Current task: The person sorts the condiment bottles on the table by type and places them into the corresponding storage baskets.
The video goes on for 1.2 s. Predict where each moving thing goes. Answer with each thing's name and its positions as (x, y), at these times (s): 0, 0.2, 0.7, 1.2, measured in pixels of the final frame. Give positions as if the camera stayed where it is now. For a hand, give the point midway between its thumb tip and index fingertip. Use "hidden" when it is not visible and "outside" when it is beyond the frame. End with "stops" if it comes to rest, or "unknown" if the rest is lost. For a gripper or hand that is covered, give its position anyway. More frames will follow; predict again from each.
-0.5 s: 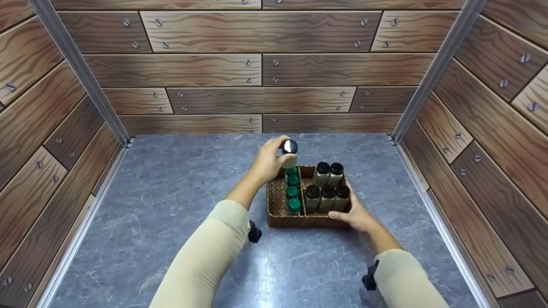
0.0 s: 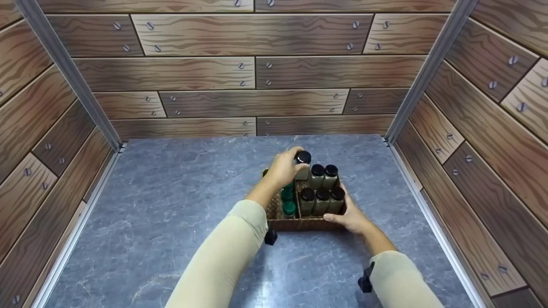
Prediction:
left hand: (313, 161) (313, 163) (313, 168) (310, 173)

